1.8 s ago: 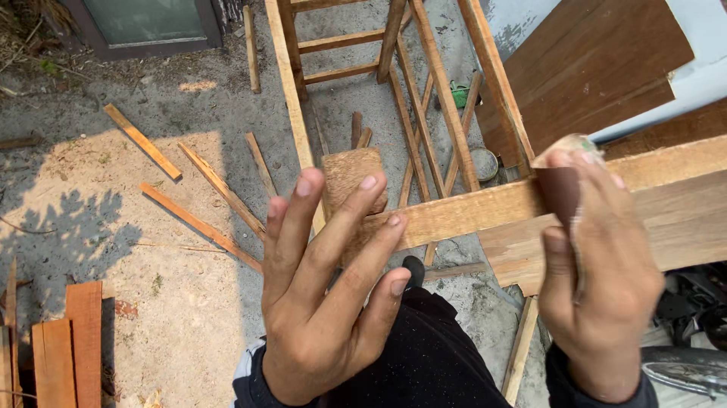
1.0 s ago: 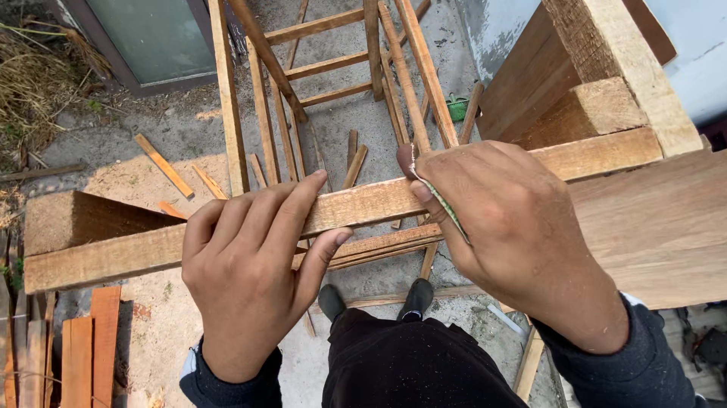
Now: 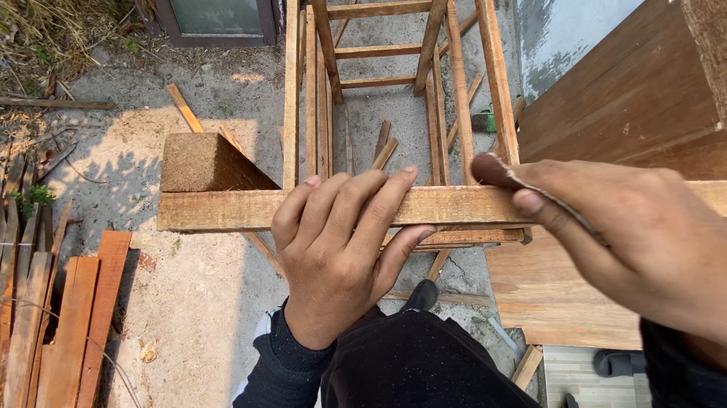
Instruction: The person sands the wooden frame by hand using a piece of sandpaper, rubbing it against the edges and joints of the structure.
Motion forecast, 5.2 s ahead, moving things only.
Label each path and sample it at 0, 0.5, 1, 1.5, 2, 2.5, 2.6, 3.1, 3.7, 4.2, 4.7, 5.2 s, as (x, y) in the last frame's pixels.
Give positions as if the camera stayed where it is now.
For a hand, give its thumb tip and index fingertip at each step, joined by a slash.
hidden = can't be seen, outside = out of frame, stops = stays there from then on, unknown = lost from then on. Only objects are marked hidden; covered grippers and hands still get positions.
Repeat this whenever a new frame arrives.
folded brown sandpaper with green lettering: (498, 173) (454, 168) (575, 176) (548, 199) (604, 195) (545, 183) (569, 182) (525, 195) (629, 162) outside outside (697, 103)
left hand: (428, 228)/(401, 171) (422, 216)/(392, 168) (421, 218)/(389, 177) (444, 230)/(421, 174) (454, 239)/(435, 177) (432, 217)/(433, 184) (431, 214)/(436, 187) (423, 214)/(425, 192) (505, 196)/(492, 164) (577, 185)/(553, 148) (567, 173)/(547, 136) (559, 170)/(534, 143)
right hand: (524, 211)/(508, 182) (461, 205)/(453, 171) (528, 220)/(547, 182) (505, 237)/(516, 208) (554, 231)/(559, 204) (526, 219)/(537, 194) (539, 214)/(554, 191) (498, 211)/(515, 189) (604, 185)/(618, 167) (706, 169)/(700, 130) (717, 164)/(719, 125) (701, 144)/(699, 122)

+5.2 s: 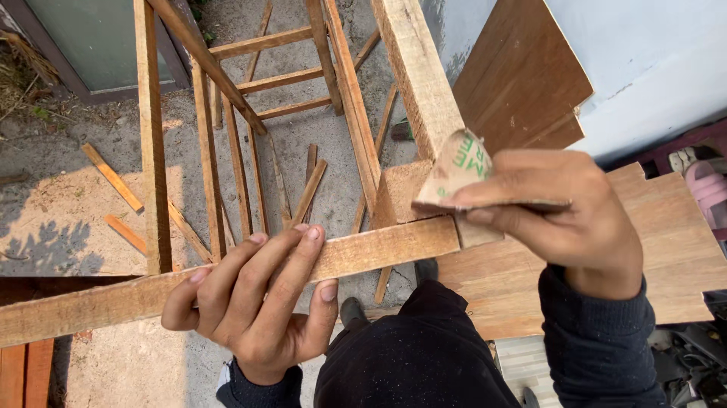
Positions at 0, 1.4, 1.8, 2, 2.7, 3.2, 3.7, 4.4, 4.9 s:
folded brown sandpaper with green lettering: (460, 176) (512, 178) (514, 190) (471, 102) (497, 115) (464, 34) (484, 124) (473, 15) (476, 105)
left hand: (328, 276)/(315, 243) (544, 263)/(508, 257) (546, 233)/(510, 248) (506, 217)/(505, 247) (554, 179)/(525, 189) (547, 184)/(514, 197) (550, 186)/(516, 201) (541, 185)/(513, 194) (539, 183)/(510, 192)
right hand: (477, 212)/(461, 197) (520, 178)/(505, 175) (496, 176)/(492, 168) (485, 135)/(481, 122) (502, 124)/(491, 102) (484, 67)/(457, 74) (497, 134)/(484, 125) (486, 53)/(468, 54) (503, 129)/(489, 132)

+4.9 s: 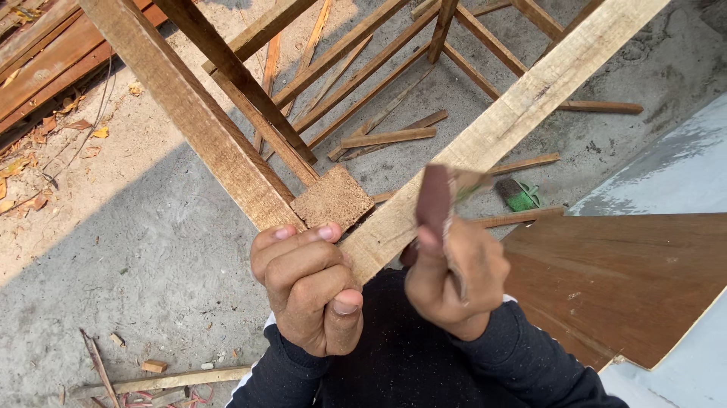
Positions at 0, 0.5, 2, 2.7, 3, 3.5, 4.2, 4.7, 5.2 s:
folded brown sandpaper with green lettering: (438, 202) (368, 266) (496, 160) (591, 93) (628, 136) (562, 218) (519, 201) (533, 191) (561, 149)
left hand: (353, 300)/(352, 281) (341, 309)/(341, 284) (467, 252)/(436, 204) (499, 242)/(472, 196) (528, 249)/(511, 205) (556, 240)/(529, 201) (513, 232)/(497, 181) (481, 255)/(480, 179) (455, 252)/(443, 193)
right hand: (423, 244)/(418, 232) (388, 265)/(392, 242) (511, 209)/(491, 168) (570, 151)/(568, 117) (610, 182)/(591, 144) (537, 246)/(535, 210) (516, 209)/(520, 181) (504, 204)/(510, 182) (541, 162)/(541, 144)

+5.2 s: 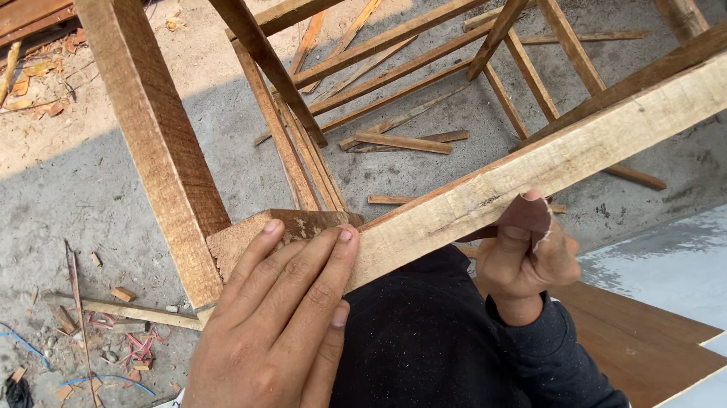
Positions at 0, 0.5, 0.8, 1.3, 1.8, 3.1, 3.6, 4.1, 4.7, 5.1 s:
folded brown sandpaper with green lettering: (525, 219) (555, 185) (421, 240) (403, 239) (402, 246) (469, 223) (467, 235) (657, 181) (599, 217) (453, 278)
left hand: (343, 305)/(348, 234) (364, 246)/(374, 209) (367, 253)/(369, 202) (375, 227)/(386, 189) (384, 235)/(389, 198) (410, 263)/(437, 201) (426, 253)/(453, 194) (437, 281)/(449, 213) (447, 288)/(442, 215) (434, 280)/(438, 206)
right hand: (503, 224)/(502, 208) (530, 208)/(549, 173) (422, 233)/(427, 225) (406, 235)/(413, 228) (416, 237)/(416, 229) (466, 211)/(468, 203) (485, 218)/(482, 202) (598, 194)/(605, 170) (575, 214)/(592, 185) (469, 255)/(484, 231)

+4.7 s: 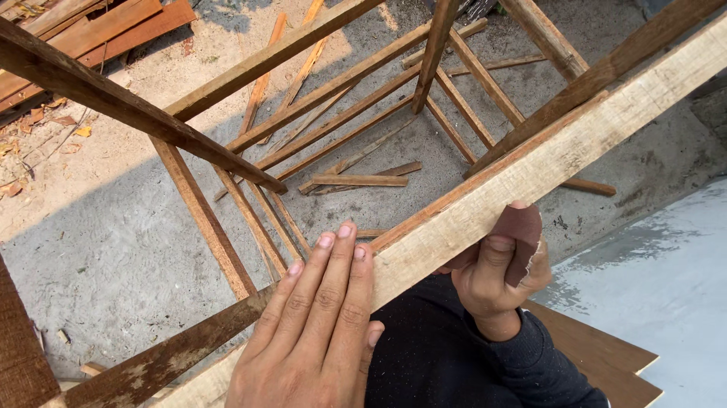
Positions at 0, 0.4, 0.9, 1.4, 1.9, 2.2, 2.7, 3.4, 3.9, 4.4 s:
folded brown sandpaper with green lettering: (515, 236) (381, 314) (462, 244) (485, 224) (510, 230) (510, 227) (510, 157) (612, 130) (603, 136) (579, 146)
left hand: (376, 325)/(361, 257) (364, 319)/(356, 249) (391, 305)/(382, 231) (419, 304)/(408, 234) (440, 294)/(425, 224) (457, 303)/(440, 225) (444, 301)/(433, 232) (470, 253)/(429, 198) (480, 247)/(443, 195) (482, 239)/(444, 187)
right hand: (495, 235)/(505, 206) (399, 288)/(402, 267) (454, 231)/(460, 212) (474, 230)/(476, 205) (486, 240)/(491, 210) (503, 230)/(512, 211) (517, 191)/(502, 174) (567, 196)/(542, 128) (569, 193)/(539, 128) (558, 197)/(523, 143)

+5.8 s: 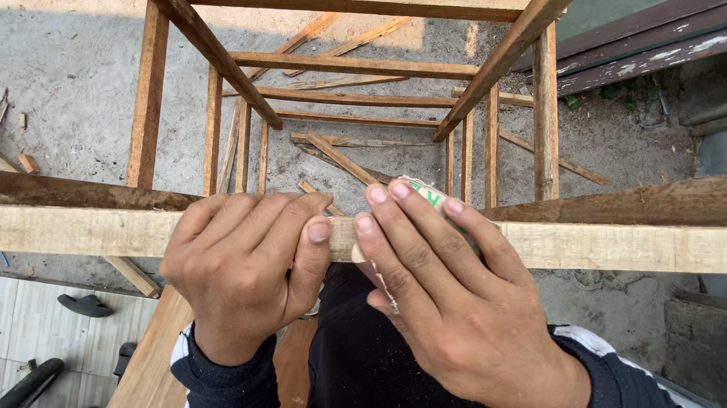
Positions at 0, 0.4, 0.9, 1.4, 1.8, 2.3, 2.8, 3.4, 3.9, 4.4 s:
folded brown sandpaper with green lettering: (395, 229) (510, 241) (447, 250) (404, 237) (494, 253) (451, 235) (554, 263) (379, 268) (401, 267) (348, 268)
left hand: (320, 203)/(317, 205) (326, 205)/(322, 211) (309, 212)/(310, 209) (302, 209)/(304, 208) (301, 210)/(302, 209) (303, 203)/(301, 195) (293, 210)/(295, 198) (271, 204)/(277, 191) (265, 205)/(277, 192) (227, 204)/(245, 188)
right hand: (381, 296)/(377, 221) (460, 293)/(477, 213) (390, 284)/(413, 209) (363, 268)/(393, 203) (444, 264)/(479, 208) (397, 253)/(440, 193) (478, 286)/(520, 257) (354, 270)/(365, 248) (403, 269)/(426, 247) (352, 264)/(361, 242)

